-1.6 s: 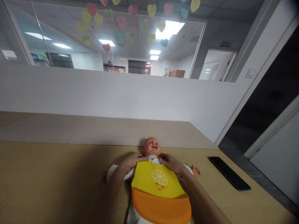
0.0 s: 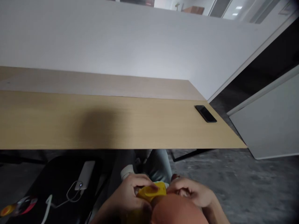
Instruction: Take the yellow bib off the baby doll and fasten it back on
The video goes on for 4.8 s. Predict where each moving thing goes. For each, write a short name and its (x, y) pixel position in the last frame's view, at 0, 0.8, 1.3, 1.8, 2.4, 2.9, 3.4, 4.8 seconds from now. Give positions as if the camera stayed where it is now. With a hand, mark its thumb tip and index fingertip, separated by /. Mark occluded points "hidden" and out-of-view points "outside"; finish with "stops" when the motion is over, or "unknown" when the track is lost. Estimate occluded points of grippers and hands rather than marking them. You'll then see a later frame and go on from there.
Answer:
baby doll in white pajamas: (174, 210) (171, 214) (170, 213) (169, 211) stops
yellow bib with orange pocket: (149, 197) (143, 203) (143, 203) (143, 200) (143, 200) (143, 199) (144, 199) (142, 203)
left hand: (155, 213)/(157, 194) (148, 198)/(151, 175) (149, 184)/(152, 171) (151, 181)/(148, 182) (149, 183)/(150, 189) (148, 183)/(149, 186) (148, 182)/(145, 187) (142, 202)/(141, 195)
right hand: (183, 206)/(171, 202) (157, 179)/(155, 184) (152, 193)/(154, 182) (151, 174)/(154, 185) (153, 173)/(157, 184) (154, 170)/(157, 181) (155, 169)/(158, 179) (177, 167)/(172, 165)

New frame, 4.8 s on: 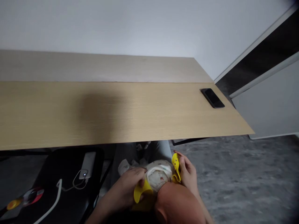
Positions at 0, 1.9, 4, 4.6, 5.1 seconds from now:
baby doll in white pajamas: (172, 199) (179, 139) (147, 80) stops
yellow bib with orange pocket: (145, 195) (158, 185) (150, 101) (147, 102) (146, 104)
left hand: (144, 195)/(143, 189) (139, 164)/(138, 135) (140, 88)/(141, 90) (133, 83)/(132, 82) (133, 91)/(127, 79)
right hand: (179, 157)/(174, 154) (182, 155)/(180, 149) (156, 88)/(152, 89) (165, 81)/(161, 85) (154, 93)/(157, 89)

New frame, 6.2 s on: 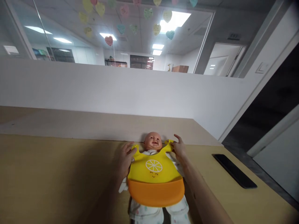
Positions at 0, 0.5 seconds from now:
right hand: (171, 143)/(174, 135) (161, 143)/(162, 144)

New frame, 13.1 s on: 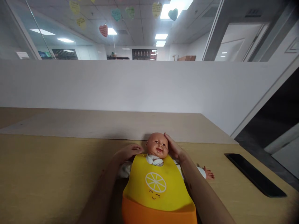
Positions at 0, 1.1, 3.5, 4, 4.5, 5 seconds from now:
baby doll in white pajamas: (157, 150) (154, 151) (156, 159) hidden hidden hidden
yellow bib with orange pocket: (156, 194) (156, 194) outside hidden hidden hidden
left hand: (144, 151)/(143, 153) (132, 159)/(131, 163) (152, 173)/(150, 172) unknown
right hand: (163, 134)/(154, 140) (175, 152)/(175, 153) (167, 182)/(166, 176) unknown

